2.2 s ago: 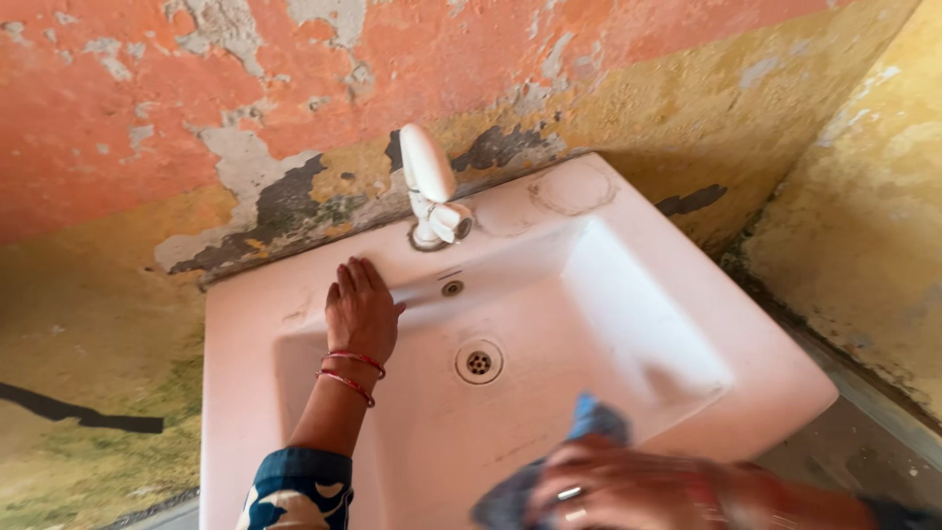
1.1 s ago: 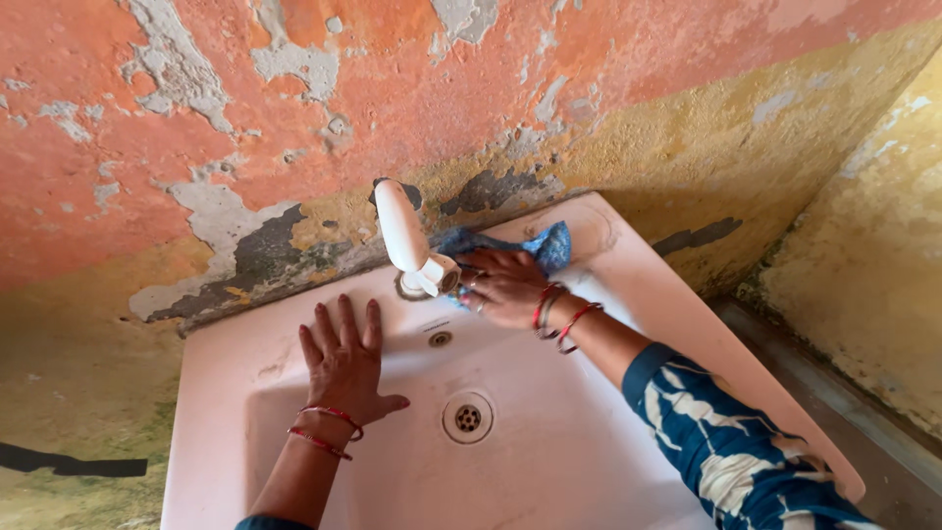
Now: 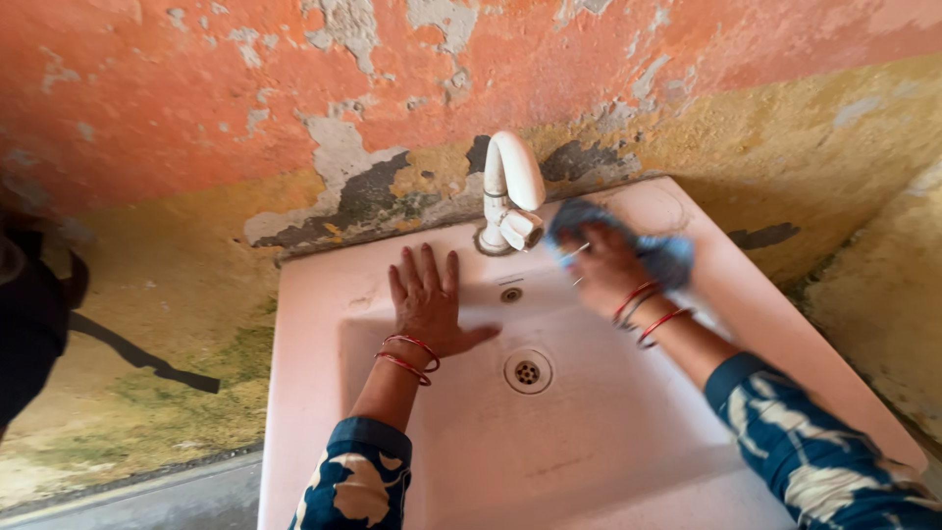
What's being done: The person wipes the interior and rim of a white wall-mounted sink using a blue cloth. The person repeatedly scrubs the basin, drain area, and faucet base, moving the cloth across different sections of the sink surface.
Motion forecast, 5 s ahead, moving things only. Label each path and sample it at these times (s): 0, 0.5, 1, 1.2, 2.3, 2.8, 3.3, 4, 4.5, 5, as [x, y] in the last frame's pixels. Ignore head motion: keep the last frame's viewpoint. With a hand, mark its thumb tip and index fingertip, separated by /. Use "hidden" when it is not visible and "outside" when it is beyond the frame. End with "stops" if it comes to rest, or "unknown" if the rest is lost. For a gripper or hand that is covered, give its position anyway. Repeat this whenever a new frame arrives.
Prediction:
blue patterned cloth: [618, 247] [464, 268] [453, 285] [472, 286] [361, 482] [419, 529] [404, 364] [537, 303] [525, 326] [550, 269]
left hand: [491, 328]/[446, 255] [433, 246]/[416, 228] [460, 268]/[425, 248] [485, 271]/[455, 241] [362, 497]/[316, 446] outside/[395, 499] [400, 353]/[371, 285] [568, 278]/[506, 241] [504, 324]/[460, 247] [452, 326]/[423, 246]
right hand: [574, 267]/[566, 235] [424, 295]/[417, 268] [502, 332]/[492, 280] [549, 306]/[556, 227] [576, 308]/[567, 227] [573, 305]/[570, 226] [573, 308]/[568, 228] [576, 285]/[562, 233] [534, 291]/[511, 262] [563, 309]/[563, 214]

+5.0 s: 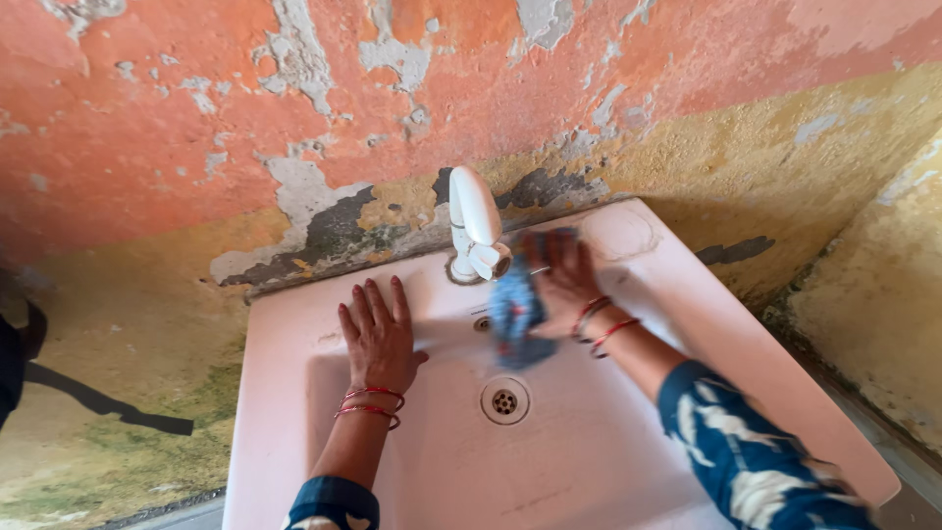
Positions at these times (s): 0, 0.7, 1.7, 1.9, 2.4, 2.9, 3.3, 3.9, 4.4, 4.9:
blue patterned cloth: [523, 294] [615, 288] [573, 291] [526, 305] [391, 390] [469, 345] [561, 332] [499, 434] outside [753, 487]
left hand: [424, 358]/[390, 279] [423, 355]/[393, 278] [408, 343]/[397, 284] [405, 344]/[395, 285] [415, 287]/[370, 252] [426, 322]/[377, 306] [425, 325]/[379, 302] [419, 328]/[383, 296] [412, 334]/[376, 282] [405, 382]/[379, 282]
right hand: [537, 335]/[533, 239] [632, 334]/[670, 233] [574, 313]/[561, 228] [531, 315]/[518, 236] [389, 359]/[361, 325] [488, 309]/[456, 302] [564, 353]/[580, 299] [340, 470]/[338, 413] outside outside/[754, 523]

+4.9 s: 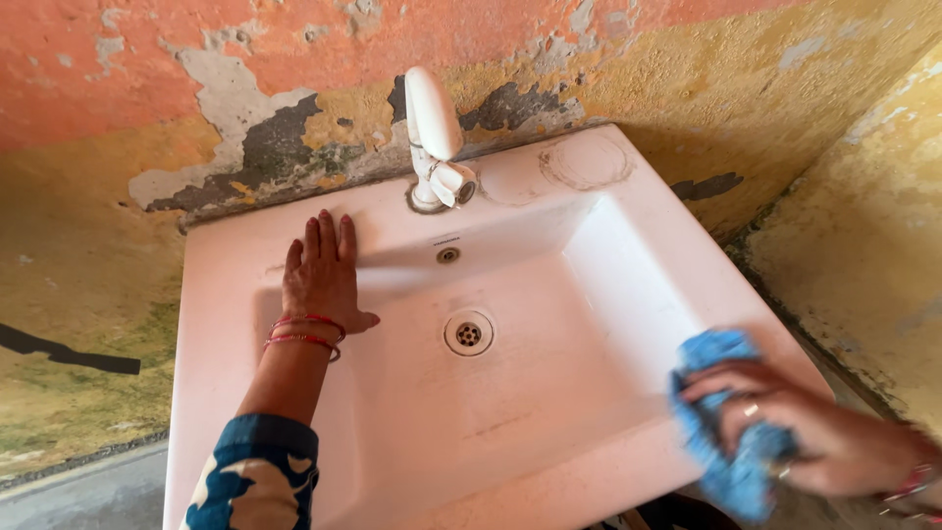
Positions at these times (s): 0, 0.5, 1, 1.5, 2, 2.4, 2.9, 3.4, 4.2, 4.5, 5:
blue patterned cloth: [727, 418] [626, 186] [522, 167] [619, 229] [572, 200] [428, 269] [450, 263] [617, 298] [345, 403] [381, 512] [759, 368]
left hand: [375, 323]/[342, 216] [393, 322]/[341, 216] [394, 318]/[344, 219] [390, 322]/[340, 224] [401, 320]/[339, 225] [408, 312]/[341, 226] [406, 289]/[343, 224] [413, 298]/[341, 221] [407, 279]/[347, 226] [410, 291]/[343, 223] [398, 326]/[343, 221]
right hand: [750, 466]/[726, 451] [616, 222]/[623, 169] [493, 201]/[504, 186] [618, 276]/[596, 232] [560, 248]/[545, 192] [440, 300]/[409, 288] [469, 289]/[432, 281] [611, 332]/[603, 314] [351, 430]/[341, 415] outside/[389, 507] [704, 393]/[689, 327]

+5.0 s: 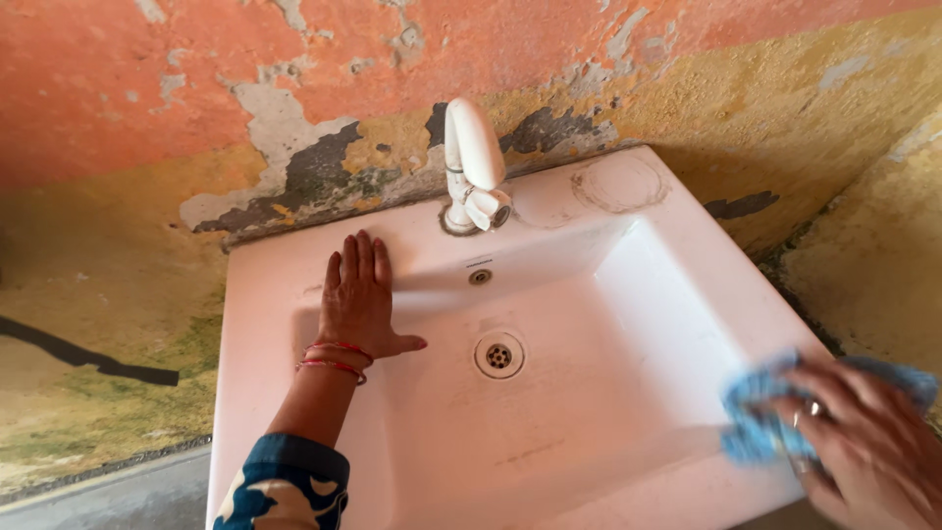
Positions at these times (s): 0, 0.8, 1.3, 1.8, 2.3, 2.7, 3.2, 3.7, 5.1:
blue patterned cloth: [795, 405] [517, 244] [391, 253] [407, 246] [338, 276] [318, 446] [316, 481] [361, 290] [584, 249]
left hand: [421, 347]/[372, 242] [443, 314]/[369, 244] [395, 259]/[347, 218] [440, 256]/[404, 223] [363, 278]/[331, 244] [336, 470]/[299, 398] [329, 495]/[287, 431] [391, 314]/[366, 254] [447, 300]/[388, 228]
right hand: [735, 428]/[719, 358] [484, 270]/[491, 228] [363, 286]/[348, 241] [520, 293]/[521, 227] [557, 302]/[551, 211] [560, 303]/[546, 210] [567, 303]/[547, 209] [566, 305]/[546, 210] [596, 261]/[592, 201]

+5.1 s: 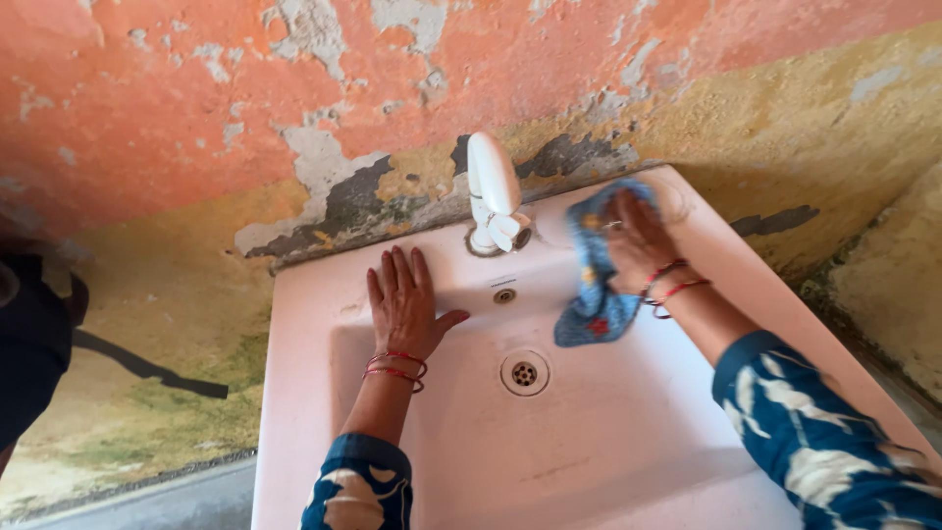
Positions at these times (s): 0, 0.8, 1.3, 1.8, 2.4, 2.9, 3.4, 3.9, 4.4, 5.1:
blue patterned cloth: [601, 265] [646, 271] [743, 386] [584, 284] [424, 360] [550, 348] [519, 385] [405, 521] [708, 484] [649, 205]
left hand: [466, 316]/[410, 249] [461, 308]/[407, 249] [459, 313]/[404, 253] [476, 316]/[403, 253] [442, 284]/[389, 253] [447, 289]/[392, 247] [445, 298]/[403, 250] [440, 297]/[403, 250] [441, 307]/[400, 251] [446, 303]/[401, 251]
right hand: [612, 277]/[606, 218] [649, 303]/[669, 203] [753, 429]/[742, 326] [581, 279]/[560, 227] [409, 360]/[378, 348] [567, 352]/[513, 329] [467, 390]/[485, 334] [398, 528]/[379, 474] outside/[679, 505] [610, 229]/[628, 187]

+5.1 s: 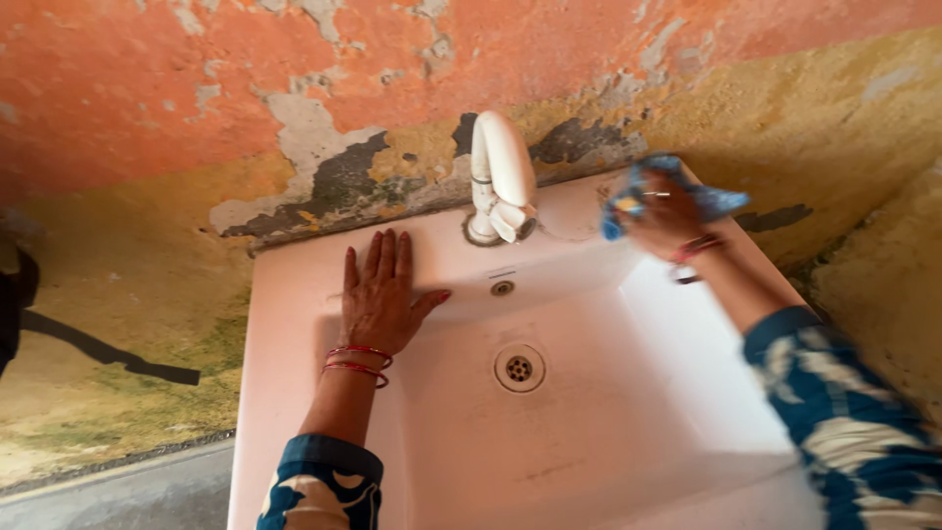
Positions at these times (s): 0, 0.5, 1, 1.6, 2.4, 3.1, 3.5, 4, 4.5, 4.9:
blue patterned cloth: [662, 197] [658, 186] [499, 272] [329, 281] [669, 251] [400, 359] outside [831, 425] [679, 200] [546, 242]
left hand: [447, 292]/[400, 234] [448, 295]/[399, 236] [442, 277]/[393, 232] [347, 240]/[340, 241] [433, 309]/[396, 235] [430, 290]/[392, 242] [441, 304]/[394, 235] [435, 326]/[401, 229] [433, 316]/[394, 247] [438, 311]/[394, 238]
right hand: [620, 220]/[641, 178] [634, 208]/[636, 174] [468, 304]/[471, 260] [330, 341]/[311, 306] [643, 278]/[645, 227] [388, 396]/[374, 356] outside [790, 497]/[771, 437] [641, 230]/[650, 189] [506, 289]/[513, 240]

